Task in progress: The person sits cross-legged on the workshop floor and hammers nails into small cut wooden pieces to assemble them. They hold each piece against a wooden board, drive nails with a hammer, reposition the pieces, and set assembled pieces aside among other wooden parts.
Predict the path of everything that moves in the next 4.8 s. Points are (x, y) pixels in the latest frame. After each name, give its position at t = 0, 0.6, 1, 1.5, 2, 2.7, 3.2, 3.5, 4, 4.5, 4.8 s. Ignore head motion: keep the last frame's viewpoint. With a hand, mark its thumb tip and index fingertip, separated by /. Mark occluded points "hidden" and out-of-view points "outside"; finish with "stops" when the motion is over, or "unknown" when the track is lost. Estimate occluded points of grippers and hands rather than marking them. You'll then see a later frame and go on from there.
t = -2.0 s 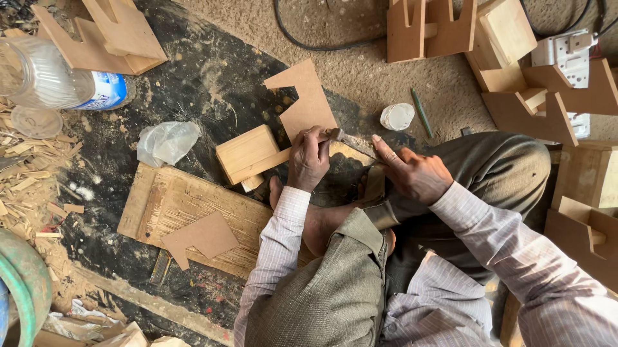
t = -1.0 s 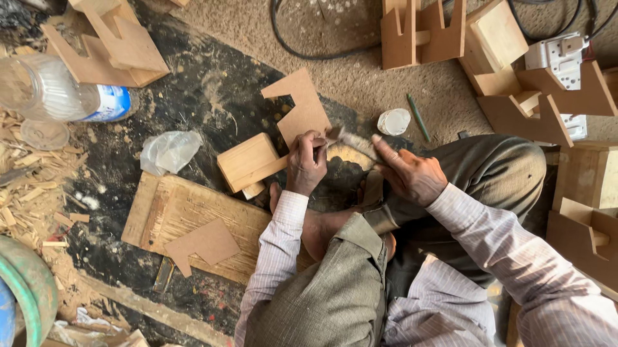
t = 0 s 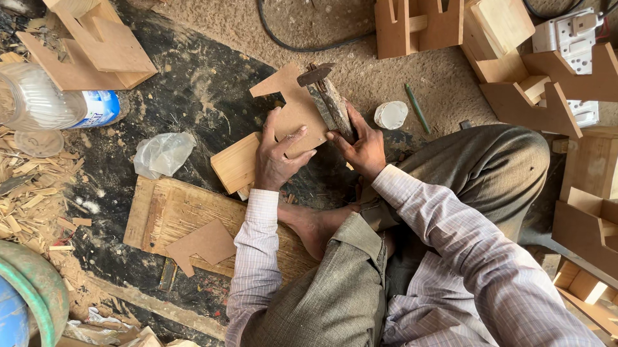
wooden-handled hammer: (328, 99) (340, 94) (337, 101) (337, 111) (372, 157) (370, 162) (360, 159) (359, 159) (384, 151) (364, 146) (362, 152)
wooden block assembly with notched panel: (280, 135) (284, 136) (285, 137) (287, 140) (287, 143) (290, 143) stops
left hand: (312, 155)/(303, 129) (319, 152)/(312, 127) (320, 154)/(314, 129) (320, 158)/(315, 134) (319, 162)/(315, 138) (322, 162)/(318, 138) (323, 160)/(320, 136) (323, 161)/(320, 135) (326, 159)/(321, 135) stops
right hand: (328, 136)/(346, 101) (335, 130)/(352, 96) (339, 137)/(355, 103) (340, 145)/(354, 108) (382, 187)/(396, 158) (382, 191)/(393, 162) (381, 182)/(381, 150) (387, 180)/(379, 148) (394, 175)/(399, 144) (399, 175)/(390, 142) (393, 173)/(384, 144)

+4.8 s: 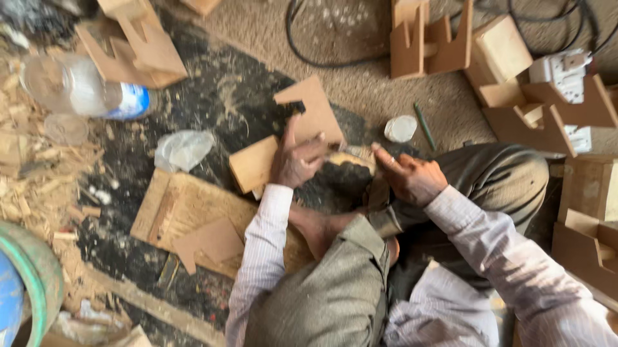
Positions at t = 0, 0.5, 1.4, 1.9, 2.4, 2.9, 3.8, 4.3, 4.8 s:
wooden-handled hammer: (357, 153) (363, 148) (358, 142) (358, 145) (359, 147) (359, 144) (346, 153) (338, 155) (335, 157)
left hand: (324, 157)/(324, 134) (312, 164)/(325, 134) (231, 118)/(225, 122) (234, 118)/(233, 111) (302, 149)/(297, 134) (302, 151)/(294, 131) (306, 153)/(296, 143) stops
right hand: (386, 175)/(378, 145) (383, 173)/(382, 140) (379, 167)/(376, 135) (377, 167)/(376, 136) (379, 171)/(378, 139) (378, 169)/(377, 137) (368, 176)/(365, 144) (357, 177)/(352, 147) (358, 179)/(352, 148)

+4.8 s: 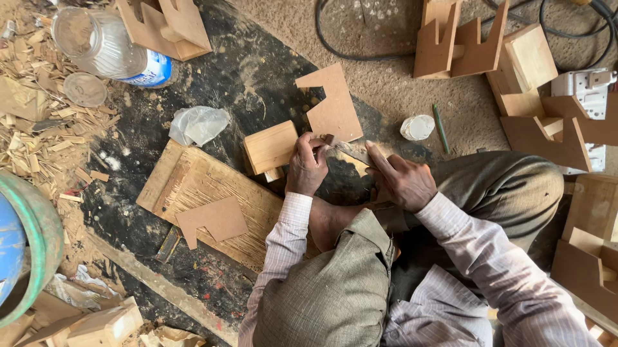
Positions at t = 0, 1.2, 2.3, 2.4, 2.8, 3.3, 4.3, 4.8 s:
wooden-handled hammer: (351, 151) (361, 144) (367, 147) (357, 150) (347, 150) (367, 150) (368, 144) (371, 136)
left hand: (324, 145)/(314, 134) (322, 149)/(305, 101) (327, 151)/(306, 108) (327, 151)/(305, 108) (327, 151)/(303, 106) (329, 152)/(304, 107) (326, 152)/(303, 108) (223, 123)/(218, 122)
right hand: (371, 176)/(370, 144) (377, 172)/(381, 137) (376, 171)/(383, 140) (369, 175)/(365, 144) (369, 174)/(368, 144) (374, 175)/(385, 147) (381, 170)/(386, 138) (382, 162)/(389, 130)

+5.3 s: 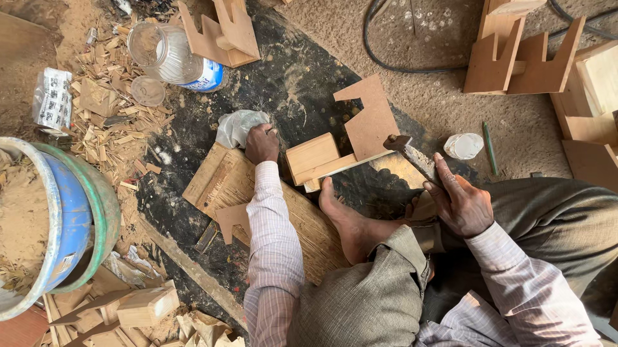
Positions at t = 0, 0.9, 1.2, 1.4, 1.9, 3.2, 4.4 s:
wooden-handled hammer: (417, 159) (446, 147) (441, 149) (439, 150) (419, 163) (398, 166) (407, 166)
left hand: (273, 130)/(270, 127) (370, 150)/(367, 141) (368, 151)/(363, 141) (371, 154)/(366, 144) (376, 156)/(368, 148) (374, 161)/(367, 145) (360, 166)/(366, 160)
right hand: (426, 186)/(437, 154) (442, 181)/(459, 150) (437, 182)/(455, 151) (436, 183)/(453, 152) (426, 196)/(435, 163) stops

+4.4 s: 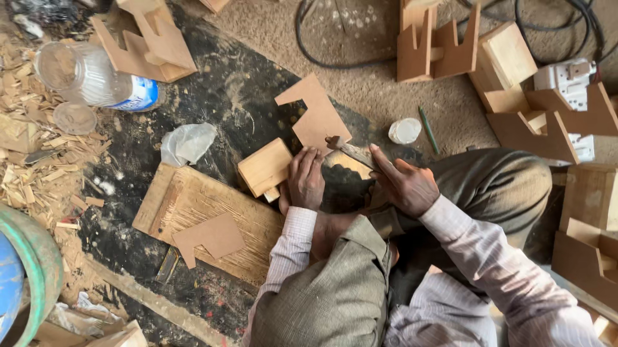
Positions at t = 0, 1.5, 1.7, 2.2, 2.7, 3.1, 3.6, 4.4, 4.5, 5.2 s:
wooden-handled hammer: (354, 153) (383, 130) (377, 135) (366, 135) (377, 133) stops
wooden block assembly with notched panel: (299, 141) (297, 141) (294, 136) (251, 133) (263, 154) (273, 155) (303, 136) stops
small white glue cup: (405, 131) (405, 131) (405, 131) (405, 131) (405, 131) (405, 131) (396, 140) (348, 341) (329, 329) (289, 329)
left hand: (315, 162)/(319, 155) (327, 162)/(302, 116) (324, 152)/(291, 101) (245, 156)/(222, 129) (244, 178)/(207, 159) (254, 174)/(218, 166) (276, 176)/(255, 165) (360, 315)/(316, 310) (335, 314)/(296, 317) (276, 312)/(258, 321)
right hand: (377, 177)/(378, 146) (390, 162)/(409, 132) (385, 159)/(406, 132) (375, 163)/(388, 125) (374, 163)/(385, 122) (386, 147)/(393, 104) (385, 153)/(419, 102) outside outside outside/(293, 334)

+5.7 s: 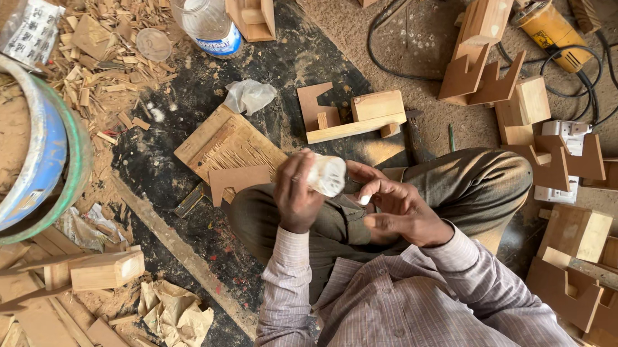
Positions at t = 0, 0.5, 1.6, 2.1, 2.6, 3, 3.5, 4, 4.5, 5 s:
small white glue cup: (325, 175) (282, 146) (279, 145) (278, 143) (279, 144) (279, 144) (279, 144) (291, 147) (297, 149) (289, 148)
left hand: (327, 170)/(308, 152) (301, 142)/(267, 128) (299, 142)/(264, 126) (298, 141)/(264, 126) (299, 142)/(265, 127) (298, 143)/(265, 127) (299, 143)/(266, 128) (298, 141)/(280, 126) (306, 145)/(286, 129) (296, 142)/(275, 127)
right hand: (369, 223)/(363, 201) (320, 166)/(322, 130) (315, 176)/(313, 136) (311, 167)/(313, 127) (335, 160)/(333, 130) (331, 168)/(336, 131) (320, 173)/(321, 138) (334, 160)/(322, 137) (316, 176)/(297, 159) (339, 154)/(333, 124)

